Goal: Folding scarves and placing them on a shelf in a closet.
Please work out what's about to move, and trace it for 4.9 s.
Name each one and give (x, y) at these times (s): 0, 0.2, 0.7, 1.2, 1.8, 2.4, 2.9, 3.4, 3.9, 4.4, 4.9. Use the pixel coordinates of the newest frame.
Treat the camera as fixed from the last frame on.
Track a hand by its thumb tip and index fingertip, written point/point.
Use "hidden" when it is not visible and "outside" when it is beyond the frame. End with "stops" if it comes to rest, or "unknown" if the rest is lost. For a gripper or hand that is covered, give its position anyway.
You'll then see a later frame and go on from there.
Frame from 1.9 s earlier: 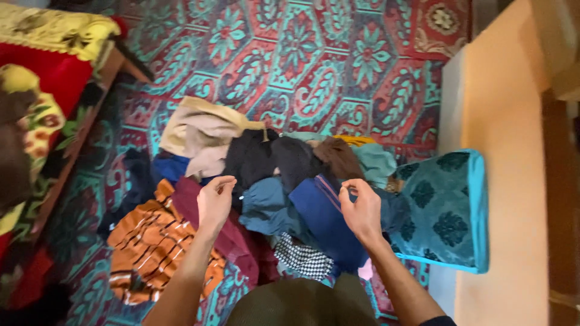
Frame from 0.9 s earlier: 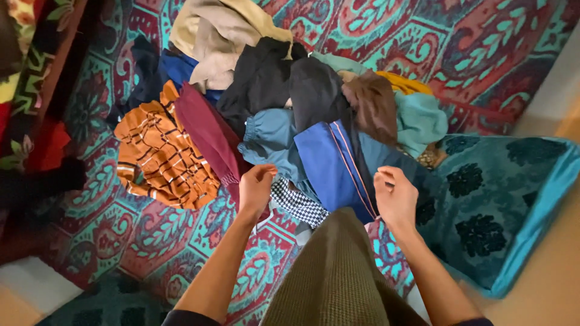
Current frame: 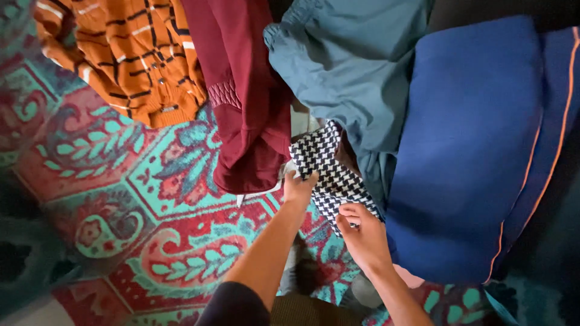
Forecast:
left hand: (317, 172)/(296, 171) (319, 177)/(309, 191) unknown

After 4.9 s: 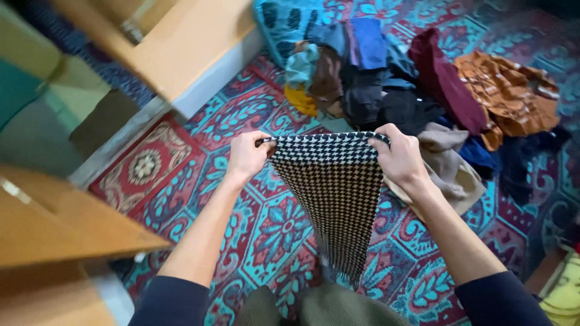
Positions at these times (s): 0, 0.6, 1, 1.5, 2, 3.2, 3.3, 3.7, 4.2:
black and white houndstooth scarf: (335, 190) (348, 140) (341, 176) (331, 197) (331, 204) (329, 210) (328, 211) stops
left hand: (273, 144)/(275, 140) (307, 99)/(309, 98) (281, 186)/(282, 185) (293, 226)/(293, 225) (301, 226)/(300, 225) (275, 273)/(277, 273) (277, 275)/(280, 275) (294, 273)/(288, 272) (296, 258)/(298, 250)
right hand: (372, 140)/(375, 134) (408, 126)/(414, 121) (360, 216)/(367, 210) (333, 250)/(336, 248) (322, 243)/(326, 241) (321, 294)/(318, 294) (319, 296)/(317, 295) (311, 286)/(314, 289) (309, 267)/(317, 260)

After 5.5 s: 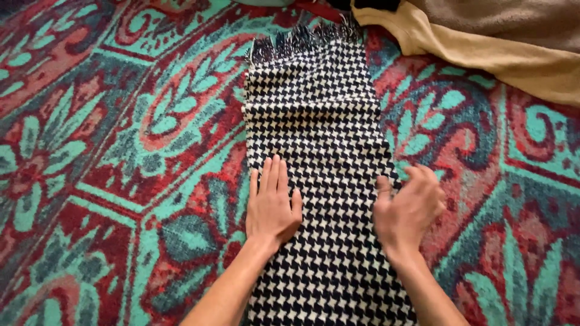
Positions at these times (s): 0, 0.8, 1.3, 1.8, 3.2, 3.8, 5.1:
black and white houndstooth scarf: (324, 199) (324, 199) (315, 170) (321, 144) (327, 189) stops
left hand: (299, 192)/(285, 162) (296, 190)/(285, 163) (262, 48)/(257, 65) (247, 21)/(252, 10) (308, 65)/(308, 45) (311, 83)/(303, 61) (302, 179)/(301, 148)
right hand: (378, 177)/(406, 168) (342, 128)/(349, 112) (343, 51)/(370, 60) (379, 10)/outside (315, 66)/(312, 48) (316, 87)/(318, 61) (351, 173)/(355, 144)

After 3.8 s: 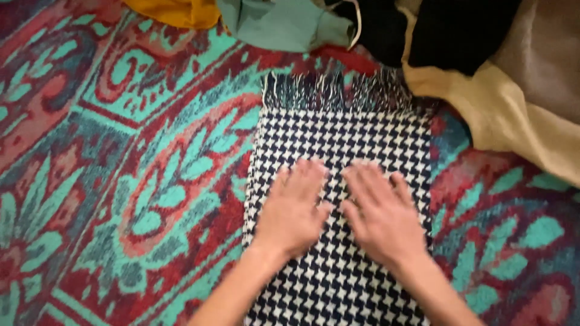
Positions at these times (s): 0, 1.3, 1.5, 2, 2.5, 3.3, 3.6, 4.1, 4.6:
black and white houndstooth scarf: (337, 249) (337, 249) (337, 249) (337, 249) (337, 249) (346, 247) (343, 257) outside outside
left hand: (333, 204)/(324, 164) outside/(312, 297) outside/(310, 292) outside outside outside outside unknown
right hand: (339, 206)/(345, 168) outside/(387, 307) outside/(388, 300) outside outside outside outside unknown

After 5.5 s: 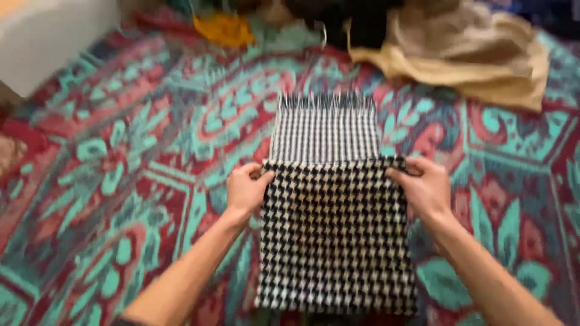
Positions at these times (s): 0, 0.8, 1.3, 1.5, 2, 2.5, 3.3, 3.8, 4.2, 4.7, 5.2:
black and white houndstooth scarf: (332, 204) (325, 176) (335, 288) (333, 282) (333, 256) (336, 252) (333, 265) stops
left hand: (274, 174)/(266, 172) (280, 233)/(275, 238) outside (263, 242)/(257, 240) (274, 196)/(268, 192) (289, 182)/(283, 177) (338, 307)/(326, 274) outside/(300, 298) (334, 282)/(330, 253) (317, 213)/(307, 191) (310, 242)/(298, 215)
right hand: (385, 169)/(395, 160) (377, 235)/(397, 246) outside (385, 272)/(396, 271) (358, 201)/(369, 202) (386, 190)/(393, 192) (342, 322)/(353, 287) outside/(352, 305) (337, 286)/(334, 255) (340, 215)/(345, 192) (371, 235)/(385, 214)

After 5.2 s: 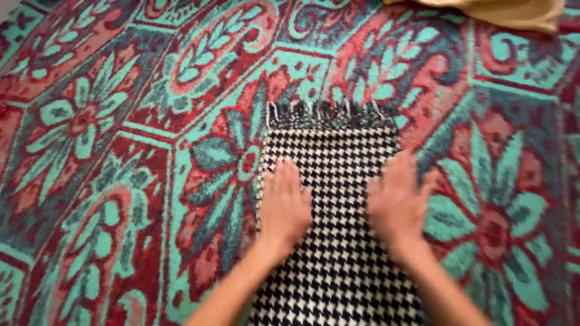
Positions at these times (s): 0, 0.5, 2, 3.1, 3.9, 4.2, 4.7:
black and white houndstooth scarf: (333, 222) (333, 222) (338, 253) (335, 207) (335, 207) (336, 201) (337, 202)
left hand: (309, 191)/(295, 163) (322, 281)/(301, 241) outside/(263, 310) (326, 196)/(320, 169) (300, 221)/(291, 193) (321, 231)/(323, 212) (353, 170)/(335, 184)
right hand: (373, 179)/(389, 156) (348, 301)/(356, 263) outside/(414, 283) (325, 201)/(323, 171) (375, 221)/(383, 191) (379, 237)/(417, 224) (358, 198)/(373, 203)

